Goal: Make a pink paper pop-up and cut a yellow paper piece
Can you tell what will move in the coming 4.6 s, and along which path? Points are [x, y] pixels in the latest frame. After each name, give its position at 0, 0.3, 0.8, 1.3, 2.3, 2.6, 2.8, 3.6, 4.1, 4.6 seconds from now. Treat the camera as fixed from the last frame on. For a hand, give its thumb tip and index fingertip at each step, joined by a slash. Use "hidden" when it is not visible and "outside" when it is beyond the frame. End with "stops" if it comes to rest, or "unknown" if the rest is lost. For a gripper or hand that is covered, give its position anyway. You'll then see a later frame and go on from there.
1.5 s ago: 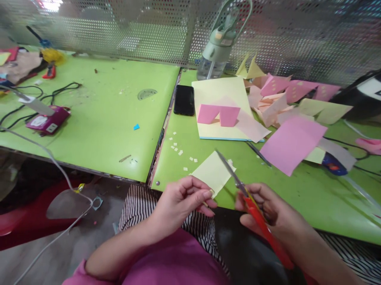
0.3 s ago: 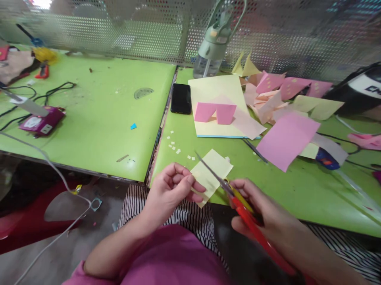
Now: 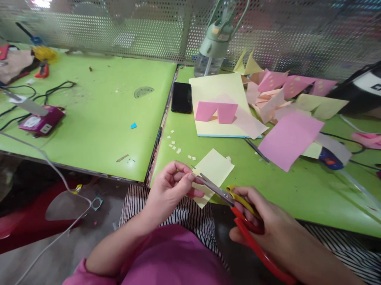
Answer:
right hand: [228, 226]/[230, 201] [223, 221]/[228, 198] [225, 222]/[225, 199] [225, 220]/[226, 199] [224, 220]/[227, 200] [227, 221]/[229, 201] [227, 218]/[232, 202] [227, 216]/[231, 196] [226, 215]/[230, 196] [223, 213]/[231, 197]

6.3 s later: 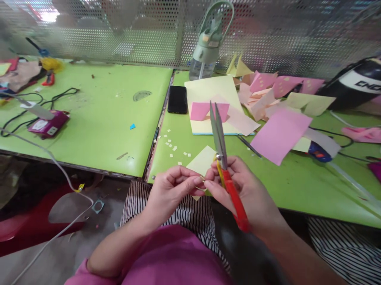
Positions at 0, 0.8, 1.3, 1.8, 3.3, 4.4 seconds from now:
red and yellow handled scissors: [223, 165] [221, 160] [228, 159] [219, 172] [231, 166] [233, 164]
left hand: [205, 175]/[199, 180] [201, 176]/[196, 177] [202, 176]/[197, 179] [201, 186]/[200, 186] [206, 177]/[198, 182] [208, 180]/[199, 182]
right hand: [199, 180]/[212, 167] [199, 175]/[209, 166] [204, 174]/[215, 164] [198, 187]/[211, 170] [203, 179]/[216, 171] [203, 177]/[213, 171]

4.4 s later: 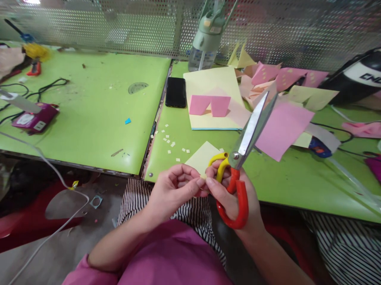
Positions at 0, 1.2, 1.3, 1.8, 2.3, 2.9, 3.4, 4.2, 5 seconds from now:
red and yellow handled scissors: [236, 161] [218, 184] [217, 183] [216, 183] [215, 183] [216, 185] [250, 174] [271, 178] [324, 204]
tiny yellow paper piece: [204, 178] [190, 161] [189, 160] [187, 159] [187, 159] [190, 161] [207, 181] [240, 184] [284, 210]
left hand: [208, 178]/[198, 180] [190, 157]/[186, 161] [189, 158]/[185, 159] [189, 157]/[186, 160] [189, 157]/[186, 162] [191, 157]/[187, 163] [212, 176]/[200, 178] [245, 187]/[233, 188] [292, 214]/[271, 211]
right hand: [203, 174]/[214, 168] [206, 191]/[219, 175] [205, 190]/[218, 175] [204, 192]/[217, 176] [203, 188]/[215, 178] [204, 188]/[217, 185] [218, 185]/[233, 173] [241, 185]/[257, 176] [286, 212]/[300, 203]

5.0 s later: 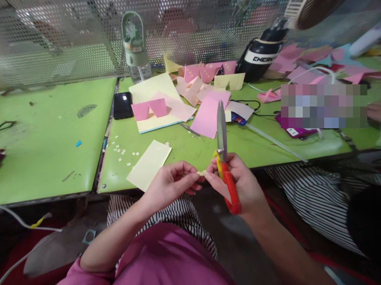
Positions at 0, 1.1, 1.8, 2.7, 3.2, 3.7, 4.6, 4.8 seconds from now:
red and yellow handled scissors: [223, 158] [191, 146] [177, 150] [180, 170] [182, 171] [229, 182] [203, 146] [200, 145]
tiny yellow paper piece: [202, 173] [174, 161] [157, 163] [135, 155] [137, 155] [172, 163] hidden hidden
left hand: [203, 173]/[196, 177] [145, 152]/[145, 155] [156, 160]/[154, 166] [135, 151]/[135, 156] [137, 152]/[136, 157] [171, 159]/[171, 165] [173, 179]/[176, 170] [172, 181]/[176, 180]
right hand: [200, 173]/[215, 163] [171, 161]/[184, 153] [157, 170]/[173, 156] [172, 188]/[178, 169] [174, 188]/[180, 172] [206, 192]/[215, 182] [207, 151]/[216, 139] [200, 152]/[206, 136]

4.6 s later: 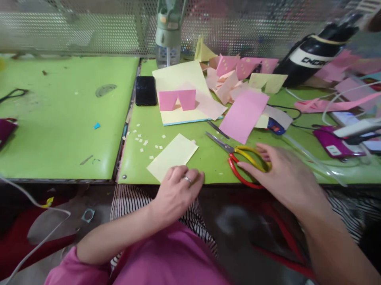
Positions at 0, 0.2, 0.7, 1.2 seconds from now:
left hand: [198, 182]/[204, 174] [201, 186]/[203, 185] [148, 132]/[150, 132] [133, 114]/[142, 111]
right hand: [240, 159]/[249, 146] [234, 159]/[242, 141] [224, 148]/[222, 136] [233, 137]/[229, 132]

